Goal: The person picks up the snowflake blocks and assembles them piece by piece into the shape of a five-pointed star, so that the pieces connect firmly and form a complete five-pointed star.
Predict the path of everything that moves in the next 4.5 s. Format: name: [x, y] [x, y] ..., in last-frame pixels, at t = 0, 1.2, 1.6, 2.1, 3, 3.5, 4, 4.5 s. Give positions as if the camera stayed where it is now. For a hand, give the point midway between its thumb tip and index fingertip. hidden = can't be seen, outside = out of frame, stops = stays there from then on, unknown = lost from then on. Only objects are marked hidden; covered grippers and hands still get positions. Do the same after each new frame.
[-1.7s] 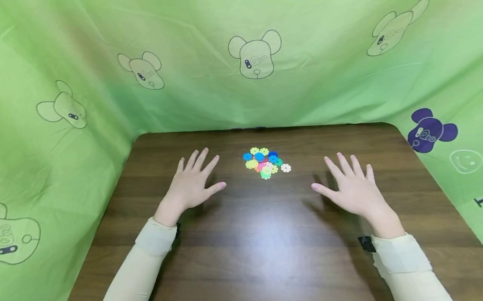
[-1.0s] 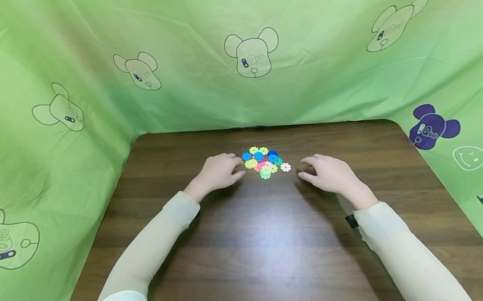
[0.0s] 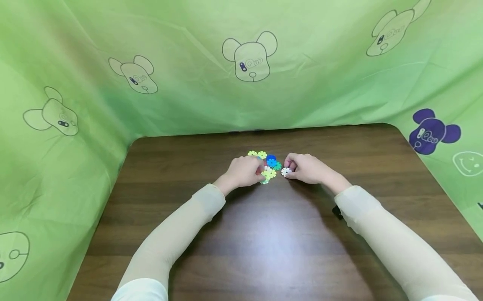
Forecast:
white snowflake block: [286, 171] [280, 173] [277, 175] [255, 168] [258, 169] [270, 169] stops
yellow snowflake block: [267, 172] [271, 174] [270, 175] [248, 169] [250, 170] [262, 171] stops
left hand: [276, 177] [281, 175] [279, 176] [257, 170] [260, 170] [271, 172] stops
right hand: [299, 172] [293, 178] [289, 180] [282, 181] [288, 181] stops

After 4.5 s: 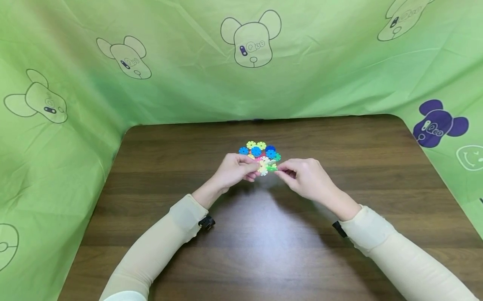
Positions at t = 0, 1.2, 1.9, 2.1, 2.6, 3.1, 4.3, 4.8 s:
white snowflake block: [271, 164] [245, 191] [242, 202] stops
yellow snowflake block: [263, 167] [237, 191] [233, 202] stops
light green snowflake block: [272, 169] [243, 196] [238, 208] stops
light blue snowflake block: [271, 154] [271, 154] [270, 154] [272, 155] [278, 155] [288, 165] [276, 164] [275, 167]
light blue snowflake block: [244, 151] [244, 151] [244, 151] [244, 151] [244, 151] [244, 150] [265, 166] [265, 170]
left hand: [273, 167] [248, 191] [240, 186] [241, 180] [249, 160] [258, 150] [275, 169] [276, 171]
right hand: [288, 173] [294, 161] [283, 154] [285, 154] [291, 158] [298, 170] [290, 170] [288, 172]

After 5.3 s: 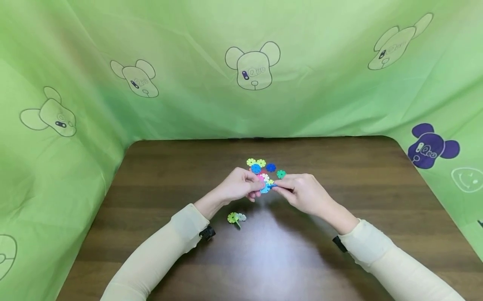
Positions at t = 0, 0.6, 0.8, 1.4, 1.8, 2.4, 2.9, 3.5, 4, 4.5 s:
light blue snowflake block: [272, 186] [267, 184] [262, 177] [247, 179] [252, 176] [269, 174] [274, 176] [273, 179] [251, 188] [243, 204]
light blue snowflake block: [265, 188] [261, 188] [255, 183] [241, 182] [246, 180] [264, 179] [267, 181] [268, 183] [245, 191] [236, 207]
dark green snowflake block: [281, 174] [281, 174] [281, 174] [283, 174] [287, 173] [278, 182] [276, 181] [273, 184] [251, 194] [242, 211]
left hand: [276, 190] [273, 188] [267, 184] [254, 182] [260, 179] [276, 180] [280, 182] [279, 184] [257, 193] [245, 206]
right hand: [284, 189] [280, 187] [287, 177] [295, 176] [298, 177] [292, 187] [290, 187] [285, 189] [285, 185] [283, 184]

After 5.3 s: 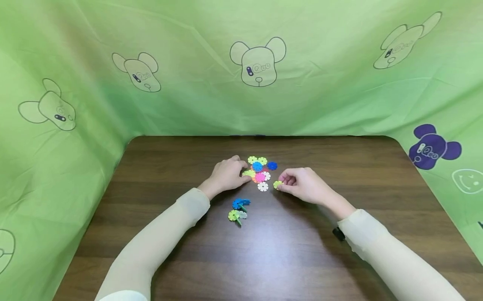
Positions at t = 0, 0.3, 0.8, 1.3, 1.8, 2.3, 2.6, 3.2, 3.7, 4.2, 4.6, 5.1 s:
yellow snowflake block: [278, 185] [281, 185] [282, 178] [273, 177] [272, 179] [271, 180] [271, 179] [234, 174] [239, 174] [257, 174] [266, 174] [269, 174]
yellow snowflake block: [249, 174] [250, 173] [254, 172] [261, 180] [263, 182] [264, 183] [262, 181] [227, 176] [231, 176] [250, 176] [259, 177] [261, 177]
pink snowflake block: [260, 177] [260, 177] [260, 177] hidden hidden hidden hidden [260, 177] [263, 179] [268, 179] stops
left hand: [263, 173] [264, 173] [265, 172] [272, 181] [274, 182] [276, 183] [273, 181] [240, 178] [243, 177] [261, 176] [270, 177] [274, 178]
right hand: [291, 187] [294, 187] [295, 182] [289, 181] [288, 183] [286, 184] [282, 183] [274, 177] [278, 182] [282, 183] stops

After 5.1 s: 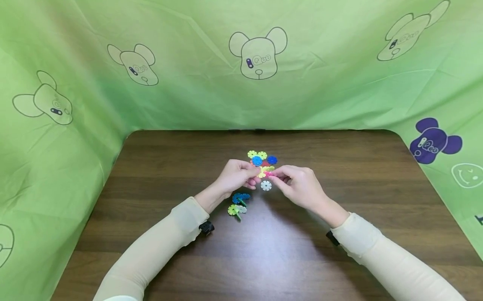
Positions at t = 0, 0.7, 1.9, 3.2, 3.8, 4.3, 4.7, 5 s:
yellow snowflake block: [269, 169] [245, 172] [234, 182] stops
yellow snowflake block: [261, 172] [237, 175] [227, 184] stops
pink snowflake block: [269, 174] [244, 177] [233, 188] stops
white snowflake block: [266, 186] [265, 185] [279, 181] [276, 173] [271, 174] [271, 176] [255, 167] [238, 165]
yellow snowflake block: [249, 172] [249, 172] [249, 172] [258, 170] [261, 174] [263, 176] [247, 168] [230, 167]
left hand: [274, 173] [250, 175] [254, 170] [270, 170] [273, 176] [274, 177] [259, 169] [242, 167]
right hand: [282, 178] [280, 184] [293, 183] [289, 177] [285, 178] [281, 178] [282, 172] [279, 172]

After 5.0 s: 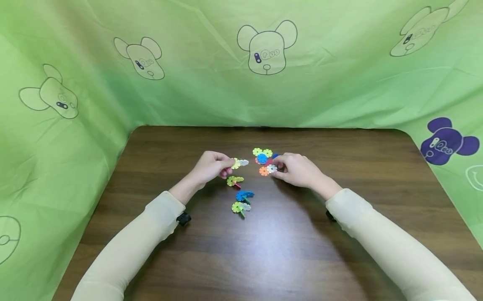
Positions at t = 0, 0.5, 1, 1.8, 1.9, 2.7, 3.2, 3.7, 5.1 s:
white snowflake block: [244, 162] [238, 162] [255, 162] [275, 164] [275, 165] [266, 162] [243, 169] [242, 169] hidden
yellow snowflake block: [235, 164] [229, 164] [246, 164] [268, 167] [268, 168] [260, 166] [236, 171] [235, 174] hidden
white snowflake block: [272, 169] [273, 170] [278, 170] [277, 171] [278, 171] [267, 169] [243, 174] [243, 176] hidden
dark blue snowflake block: [275, 156] [275, 156] [275, 156] [275, 156] [275, 156] [275, 156] [275, 156] [278, 156] [290, 162]
left hand: [248, 164] [242, 165] [258, 165] [280, 169] [280, 170] [270, 169] [248, 172] [244, 168] [276, 173]
right hand: [285, 170] [285, 171] [290, 172] [291, 175] [290, 175] [289, 176] [295, 166] [291, 158] [301, 164]

